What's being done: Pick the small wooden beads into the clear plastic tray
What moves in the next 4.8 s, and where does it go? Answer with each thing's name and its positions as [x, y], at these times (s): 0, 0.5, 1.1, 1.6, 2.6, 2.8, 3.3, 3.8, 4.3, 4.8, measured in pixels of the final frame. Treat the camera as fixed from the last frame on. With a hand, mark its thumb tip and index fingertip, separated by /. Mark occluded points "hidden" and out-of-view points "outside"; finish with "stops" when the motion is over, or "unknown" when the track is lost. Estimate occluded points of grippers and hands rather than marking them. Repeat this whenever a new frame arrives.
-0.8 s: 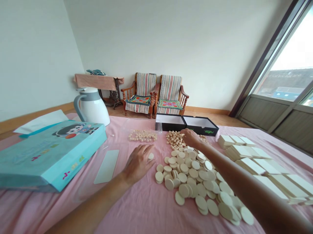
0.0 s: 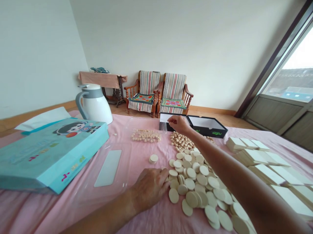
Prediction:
left hand: [169, 182]/[166, 182] [167, 178]/[165, 180] [167, 179]/[165, 180] [166, 179]/[165, 180] [166, 179]/[165, 179] [166, 179]/[165, 179] [167, 180]/[166, 178] [166, 180]/[165, 179] [165, 175]/[164, 176] [153, 163]/[163, 160]
right hand: [171, 123]/[168, 122] [187, 137]/[183, 137] [169, 124]/[167, 123] [186, 137]/[181, 137] [178, 132]/[175, 132] [181, 138]/[178, 138] [171, 126]/[169, 125] [157, 135]/[155, 137] [167, 141]/[165, 139] [184, 159]/[181, 159]

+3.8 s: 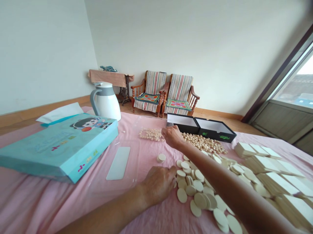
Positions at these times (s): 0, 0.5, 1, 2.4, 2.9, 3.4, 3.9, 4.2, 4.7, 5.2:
short stack of wooden discs: [162, 158] [162, 158] hidden [161, 159] [161, 159] [161, 161] [155, 159] stops
round wooden disc: hidden hidden hidden hidden hidden hidden [187, 163] [184, 162] [163, 160] [164, 161]
left hand: [175, 179]/[173, 178] [174, 173]/[172, 175] [162, 161]/[171, 160] [162, 163]/[168, 159] [160, 164]/[167, 158] [164, 163]/[167, 163] [157, 162]/[162, 160] [155, 164]/[160, 157] stops
right hand: [165, 135]/[164, 136] [176, 141]/[174, 138] [194, 159]/[189, 160] [198, 160]/[195, 162] [199, 161]/[195, 164] [199, 162]/[195, 165] [191, 165]/[184, 161] [187, 164]/[180, 160] [164, 163]/[164, 157] [184, 166]/[179, 161]

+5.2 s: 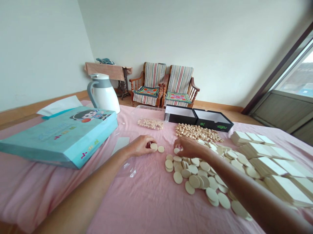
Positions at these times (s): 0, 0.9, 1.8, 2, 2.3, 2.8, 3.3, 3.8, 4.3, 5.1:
round wooden disc: [177, 150] [161, 148] [161, 149] [161, 149] [161, 149] [161, 149] [161, 149] hidden hidden hidden
round wooden disc: hidden hidden hidden hidden [184, 144] [175, 144] [171, 146] [161, 147] stops
round wooden disc: hidden hidden hidden hidden hidden hidden hidden hidden [176, 157] [163, 143]
right hand: [180, 153]/[175, 149] [164, 153]/[160, 145] [166, 150]/[161, 142] [181, 141]/[177, 138] [187, 145]/[182, 143] [178, 143]/[177, 143] [174, 149]/[169, 146] [161, 150]/[161, 147] [179, 160]/[174, 155] [164, 147]/[160, 143]

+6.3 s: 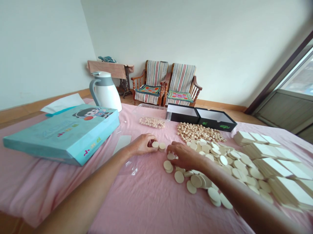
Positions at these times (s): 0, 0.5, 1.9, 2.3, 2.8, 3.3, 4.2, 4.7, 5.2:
round wooden disc: [171, 156] [163, 144] hidden hidden hidden hidden hidden hidden hidden
round wooden disc: hidden hidden [156, 142] [157, 143] [163, 144] stops
round wooden disc: hidden hidden hidden hidden hidden [181, 152] [170, 142] [170, 142] hidden
round wooden disc: hidden hidden hidden hidden hidden hidden hidden [180, 141] [169, 141]
right hand: [174, 160]/[169, 156] [167, 148]/[159, 141] [159, 145]/[156, 140] [159, 145]/[157, 140] [186, 145]/[182, 143] [184, 154]/[177, 151] [187, 145]/[184, 143] [180, 144]/[178, 142] [167, 141]/[172, 140]

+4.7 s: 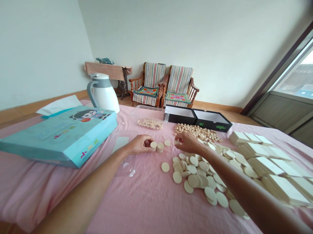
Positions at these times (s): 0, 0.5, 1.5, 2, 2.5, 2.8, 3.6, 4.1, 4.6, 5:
round wooden disc: [177, 142] [167, 142] [167, 142] [167, 142] hidden hidden hidden hidden hidden hidden
round wooden disc: hidden hidden hidden [173, 144] [167, 141] [167, 142] [165, 141] [165, 141] [165, 141] hidden
round wooden disc: hidden hidden hidden hidden hidden hidden hidden [194, 159] [170, 140] [165, 141]
left hand: [155, 151]/[155, 145] [155, 151]/[155, 146] [156, 151]/[154, 145] [155, 151]/[155, 145] [155, 151]/[155, 145] [155, 151]/[155, 145] [156, 147]/[154, 139] [154, 136]/[153, 137] [152, 136]/[152, 138] [152, 136]/[152, 139]
right hand: [178, 145]/[176, 143] [165, 142]/[170, 141] [178, 138]/[178, 142] [176, 146]/[173, 143] [168, 142]/[168, 140] [166, 145]/[166, 140] [182, 144]/[178, 143] [199, 162]/[191, 158] [175, 142]/[166, 139] [171, 144]/[162, 139]

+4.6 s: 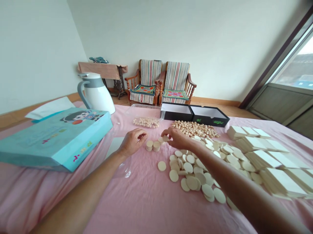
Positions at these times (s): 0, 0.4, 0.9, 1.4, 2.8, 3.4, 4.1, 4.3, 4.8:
round wooden disc: [162, 166] [162, 166] [162, 166] [162, 166] [162, 166] [162, 166] [161, 136] [160, 138] [161, 139]
left hand: [147, 135]/[147, 137] [148, 136]/[147, 138] [147, 136]/[148, 138] [147, 136]/[147, 138] [147, 134]/[149, 134] [163, 170]/[166, 167] [162, 136]/[163, 136] [161, 138]/[163, 138] [162, 142]/[162, 139]
right hand: [171, 140]/[163, 137] [168, 142]/[158, 138] [167, 142]/[160, 137] [162, 142]/[161, 137] [186, 148]/[181, 147] [199, 157]/[194, 158] [200, 158]/[195, 160] stops

